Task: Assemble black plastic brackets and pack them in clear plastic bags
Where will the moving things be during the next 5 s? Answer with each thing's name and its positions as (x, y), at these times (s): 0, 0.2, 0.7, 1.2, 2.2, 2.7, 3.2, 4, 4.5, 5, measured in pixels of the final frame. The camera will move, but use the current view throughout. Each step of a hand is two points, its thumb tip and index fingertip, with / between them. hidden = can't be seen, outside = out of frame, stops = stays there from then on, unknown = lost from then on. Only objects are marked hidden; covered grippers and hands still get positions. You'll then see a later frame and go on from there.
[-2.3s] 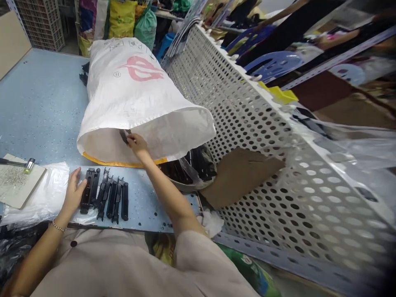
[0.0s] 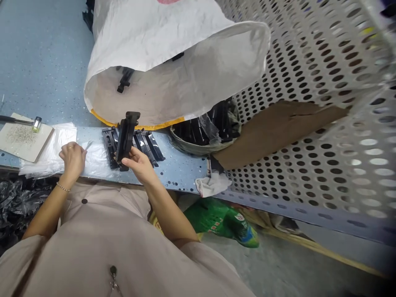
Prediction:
black plastic bracket set: (126, 139) (115, 139) (109, 140) (105, 139) (100, 155) (98, 163) (95, 149) hidden hidden hidden
clear plastic bag: (92, 157) (77, 150) (90, 141) (88, 142) (86, 138) (95, 139) (98, 143) hidden hidden hidden
clear plastic bag: hidden hidden hidden hidden hidden hidden hidden (109, 141) (94, 158) (85, 154)
left hand: (86, 151)/(83, 151) (66, 139)/(64, 138) (96, 149)/(94, 146) (88, 145)/(84, 145) (87, 149)/(90, 143) (84, 147)/(87, 132) (95, 173)/(102, 160) (17, 194)/(2, 203) (89, 157)/(85, 157) (72, 150)/(77, 149)
right hand: (121, 159)/(120, 150) (108, 158)/(107, 148) (106, 155)/(103, 150) (104, 154)/(99, 149) unknown

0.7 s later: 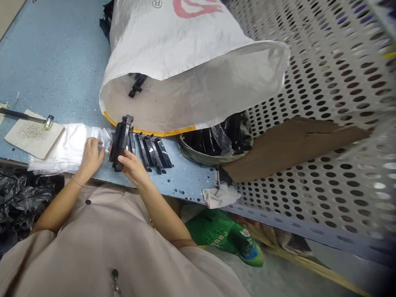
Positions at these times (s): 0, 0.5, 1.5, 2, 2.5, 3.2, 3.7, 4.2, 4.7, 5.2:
black plastic bracket set: (121, 142) (118, 141) (111, 156) (108, 164) (106, 149) hidden hidden hidden hidden hidden
black plastic bracket set: (117, 149) (117, 149) (117, 149) (117, 149) (117, 149) (117, 149) (117, 151) (118, 153) (97, 162) (99, 161)
clear plastic bag: (99, 142) (98, 142) (96, 138) (106, 140) (109, 144) hidden hidden hidden hidden hidden
clear plastic bag: hidden hidden hidden hidden hidden (118, 143) (103, 158) (95, 154) (96, 145) (103, 138)
left hand: (104, 149)/(103, 147) (98, 145)/(93, 145) (97, 149)/(100, 143) (94, 147)/(98, 132) (103, 174)/(113, 161) (22, 188)/(7, 196) (98, 158)/(94, 157) (82, 149)/(87, 149) (83, 147)/(89, 142) (88, 151)/(88, 141)

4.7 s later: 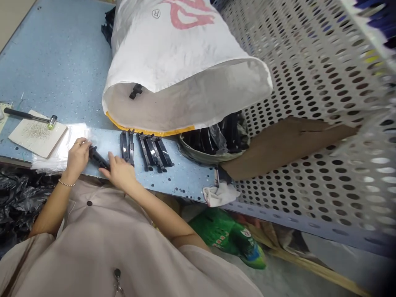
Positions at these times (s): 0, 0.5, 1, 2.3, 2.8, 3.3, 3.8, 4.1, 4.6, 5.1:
black plastic bracket set: (100, 161) (103, 158) (108, 152) hidden hidden hidden hidden hidden hidden hidden
black plastic bracket set: (127, 148) (127, 148) (127, 148) (124, 156) (117, 148) (104, 146) (91, 137) (81, 133) (92, 137) (92, 142)
clear plastic bag: (99, 144) (105, 138) (106, 145) hidden hidden hidden hidden hidden hidden hidden
left hand: (86, 146)/(92, 142) (90, 150)/(91, 141) (97, 159)/(106, 143) (25, 177)/(19, 181) (83, 152)/(83, 156) (82, 145)/(79, 147) (75, 145)/(73, 144) (74, 144)/(72, 145) (83, 150)/(81, 151) (85, 151)/(78, 148)
right hand: (101, 169)/(110, 154) (109, 159)/(105, 163) (106, 160)/(111, 148) (129, 147)/(124, 146) (119, 153)/(117, 153) (106, 153)/(104, 155) (91, 147)/(91, 149) (82, 143)/(84, 145) (92, 147)/(95, 150) (91, 151)/(91, 153)

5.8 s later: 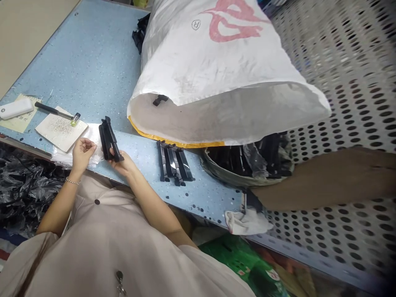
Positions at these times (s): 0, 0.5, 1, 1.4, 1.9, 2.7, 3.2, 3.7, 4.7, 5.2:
black plastic bracket set: (110, 140) (117, 139) (117, 161) (109, 149) hidden hidden hidden hidden hidden hidden
black plastic bracket set: (168, 163) (168, 163) (168, 163) (168, 163) (168, 163) (155, 159) (121, 145) (105, 136) (94, 154) hidden
clear plastic bag: (95, 144) (96, 143) (99, 138) (108, 147) hidden hidden hidden hidden hidden hidden
clear plastic bag: hidden hidden hidden hidden hidden (95, 140) (94, 145) (90, 149) (94, 148) hidden
left hand: (97, 147)/(90, 143) (97, 148)/(99, 145) (98, 150)/(103, 134) (109, 178)/(123, 162) (29, 184)/(25, 181) (101, 148)/(99, 148) (93, 146)/(85, 145) (81, 147)/(86, 145) (98, 179)/(108, 165) (23, 173)/(19, 173)
right hand: (107, 149)/(107, 151) (115, 147)/(114, 148) (123, 167)/(121, 170) (113, 161)/(114, 152) (109, 171)/(107, 169) (159, 167)/(161, 166) (120, 154)/(118, 155) (104, 143)/(104, 145) (99, 163)/(102, 160) (112, 170)/(111, 170)

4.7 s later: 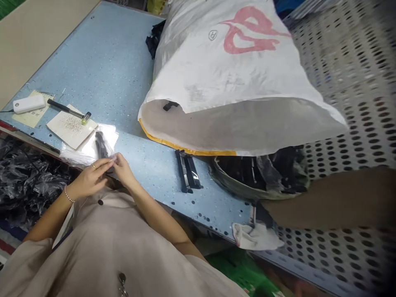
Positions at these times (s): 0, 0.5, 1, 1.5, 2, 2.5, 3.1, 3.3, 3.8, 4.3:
black plastic bracket set: (189, 172) (189, 172) (189, 172) (189, 168) (117, 140) (122, 138) (116, 155) (111, 145) (67, 188) hidden
clear plastic bag: hidden hidden hidden (103, 143) (99, 145) (100, 145) (106, 139) (109, 141) (75, 184) hidden
left hand: (105, 178)/(117, 165) (30, 166)/(26, 166) (56, 164)/(51, 164) (107, 147)/(104, 150) (103, 146)/(95, 146) (86, 147)/(94, 145) (97, 153)/(108, 137) (99, 166)/(113, 151) (77, 190)/(84, 181) (22, 165)/(21, 163)
right hand: (107, 162)/(110, 159) (120, 170)/(119, 170) (174, 166)/(169, 163) (188, 174)/(184, 175) (115, 148)/(112, 150) (120, 147)/(118, 149) (111, 159)/(109, 161) (111, 154)/(114, 146) (92, 181)/(91, 185) (105, 174)/(105, 177)

